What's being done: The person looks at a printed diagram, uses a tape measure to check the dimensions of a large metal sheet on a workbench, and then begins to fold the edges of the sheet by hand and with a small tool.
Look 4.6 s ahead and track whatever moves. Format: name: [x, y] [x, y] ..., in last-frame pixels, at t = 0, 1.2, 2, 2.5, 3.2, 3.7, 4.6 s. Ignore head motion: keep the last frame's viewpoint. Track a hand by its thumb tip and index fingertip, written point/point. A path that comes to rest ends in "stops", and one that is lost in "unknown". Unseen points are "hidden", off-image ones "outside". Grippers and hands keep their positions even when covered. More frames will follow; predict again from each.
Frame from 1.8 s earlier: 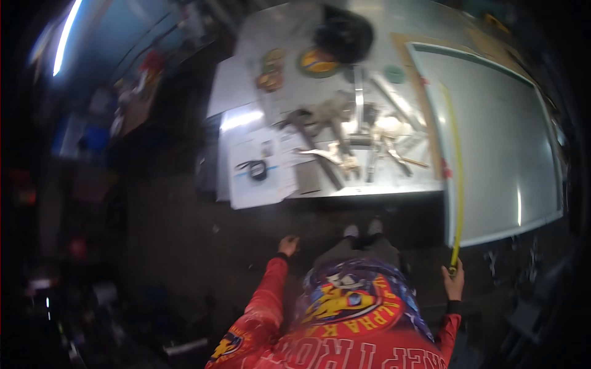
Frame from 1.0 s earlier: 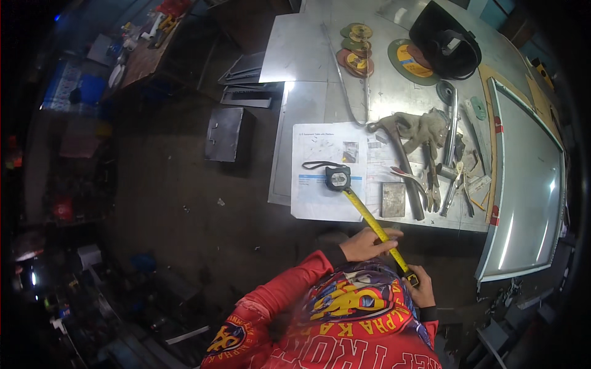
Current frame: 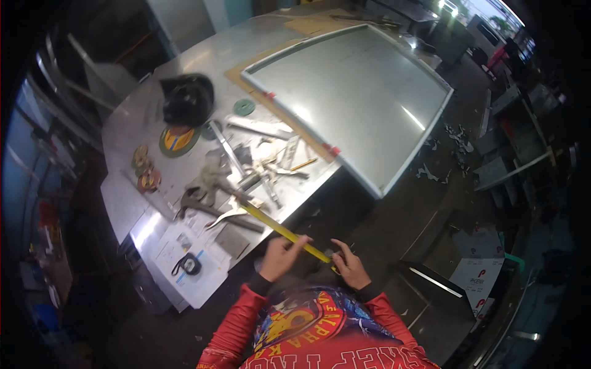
yellow tape measure: [336, 267] [269, 110] stops
steel try square: [262, 130] hidden [450, 109] [449, 110] [422, 177] [467, 106] [452, 121]
left hand: [304, 239]/[308, 240] [270, 154]/[253, 156] [470, 140]/[468, 128] [467, 102]/[467, 104] [430, 155]/[426, 156] [459, 94]/[460, 97] [443, 109]/[444, 109]
right hand: [332, 258]/[334, 241] [449, 188]/[450, 177] [474, 127]/[468, 123] [473, 126]/[471, 126] [432, 83]/[426, 77] [429, 84]/[422, 79] [424, 97]/[413, 89]

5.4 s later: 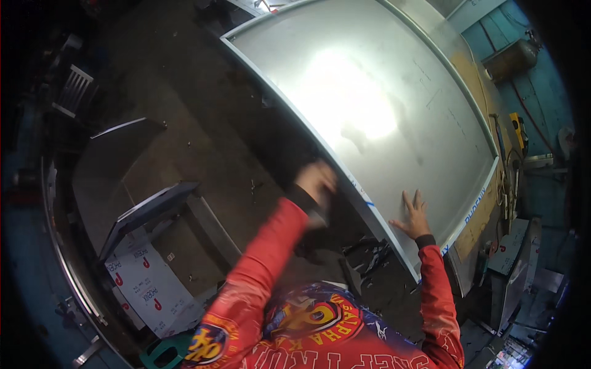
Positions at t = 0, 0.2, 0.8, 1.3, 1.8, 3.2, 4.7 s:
steel try square: [320, 196] [179, 79] [156, 43] [160, 26] [276, 55] [344, 89] [344, 89]
strip of protective film: hidden hidden [280, 115] [280, 115] [280, 115] [280, 115] [272, 92]
left hand: [323, 171]/[323, 176] [177, 49]/[185, 63] [153, 28]/[163, 36] [160, 4]/[161, 13] [277, 30]/[277, 45] [247, 53]/[246, 64] [236, 62]/[238, 63]
right hand: [391, 224]/[406, 191] [392, 218]/[406, 188] [315, 105]/[321, 81] [314, 105]/[321, 82] [233, 88]/[242, 89] [295, 95]/[300, 99] unknown

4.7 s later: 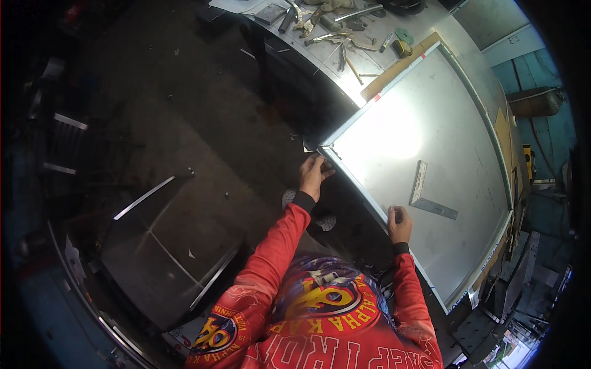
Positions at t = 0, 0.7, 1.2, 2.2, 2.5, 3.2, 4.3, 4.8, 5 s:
strip of protective film: [344, 172] [368, 180] [344, 235] [360, 259] outside hidden [386, 235] [363, 274] [346, 323]
left hand: [322, 158]/[324, 157] [391, 190]/[385, 187] [344, 185]/[336, 183] [331, 254]/[325, 254] [379, 260]/[380, 255] [395, 258]/[399, 252] [319, 246]/[320, 236] [350, 262]/[349, 256] [373, 258]/[373, 254]

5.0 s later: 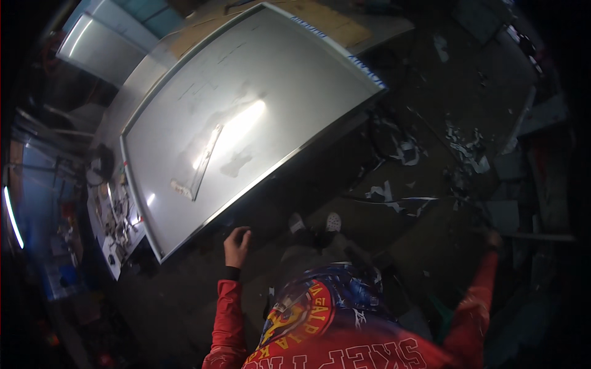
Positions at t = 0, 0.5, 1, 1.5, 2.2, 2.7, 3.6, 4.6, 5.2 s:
steel try square: [204, 166] [204, 166] [196, 171] [211, 157] [323, 118] [301, 108] [306, 212] [236, 333] [160, 309]
large metal sheet with folded edges: [231, 120] [231, 120] [231, 120] [231, 120] [231, 120] [231, 120] [231, 120] [213, 122] [222, 119]
strip of protective film: [425, 203] [500, 284] [448, 174] [448, 121] [429, 107] hidden hidden hidden hidden
left hand: [250, 232]/[249, 229] [221, 169]/[211, 159] [204, 180]/[187, 169] [204, 152]/[201, 155] [325, 111]/[331, 121] [306, 100]/[315, 106] [304, 207]/[306, 202] [231, 332]/[236, 326] [160, 303]/[163, 301]
right hand: [495, 227]/[498, 225] [455, 295]/[460, 290] [467, 168]/[464, 163] [457, 92]/[453, 89] [426, 106]/[427, 105] [456, 74]/[459, 69] [360, 97]/[351, 93] [215, 239]/[195, 230] [205, 235]/[205, 225]

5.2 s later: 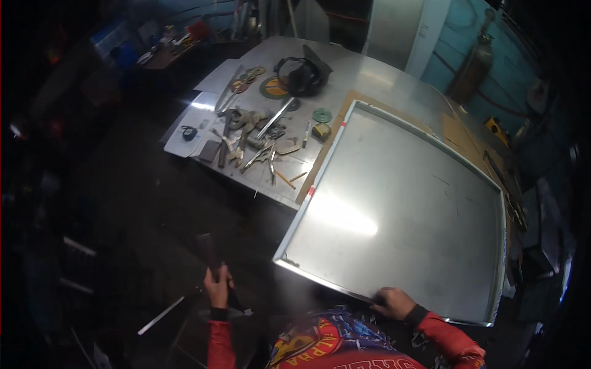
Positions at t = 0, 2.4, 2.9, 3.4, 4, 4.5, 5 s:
steel try square: [217, 272] [336, 93] [338, 95] [347, 2] [331, 63] [313, 72] [313, 72]
large metal sheet with folded edges: [406, 212] hidden hidden [462, 79] [466, 74] [472, 84] [476, 87]
left hand: [225, 269]/[227, 269] [341, 109]/[344, 110] [339, 109]/[342, 110] [352, 27]/[352, 23] [332, 82]/[324, 89] outside outside

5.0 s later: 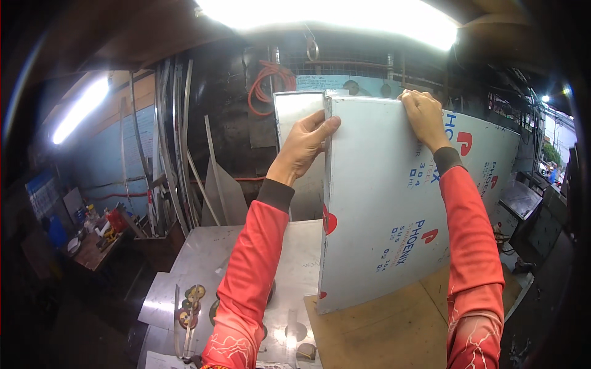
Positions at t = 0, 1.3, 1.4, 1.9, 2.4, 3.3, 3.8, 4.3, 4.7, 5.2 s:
left hand: [334, 113]/[343, 115] [334, 109]/[329, 102] [333, 110]/[330, 109] [308, 114]/[311, 118] [323, 105]/[326, 102] [323, 124]/[331, 125] [323, 146]/[328, 152] [306, 119]/[309, 120] [333, 100]/[324, 96] [334, 90]/[341, 110]
right hand: [406, 94]/[404, 100] [407, 96]/[403, 100] [409, 96]/[405, 99] [414, 100]/[409, 102] [415, 97]/[408, 101] [412, 95]/[405, 99] [411, 94]/[407, 99] [412, 98]/[409, 101] [411, 97]/[407, 100] [418, 96]/[413, 100]

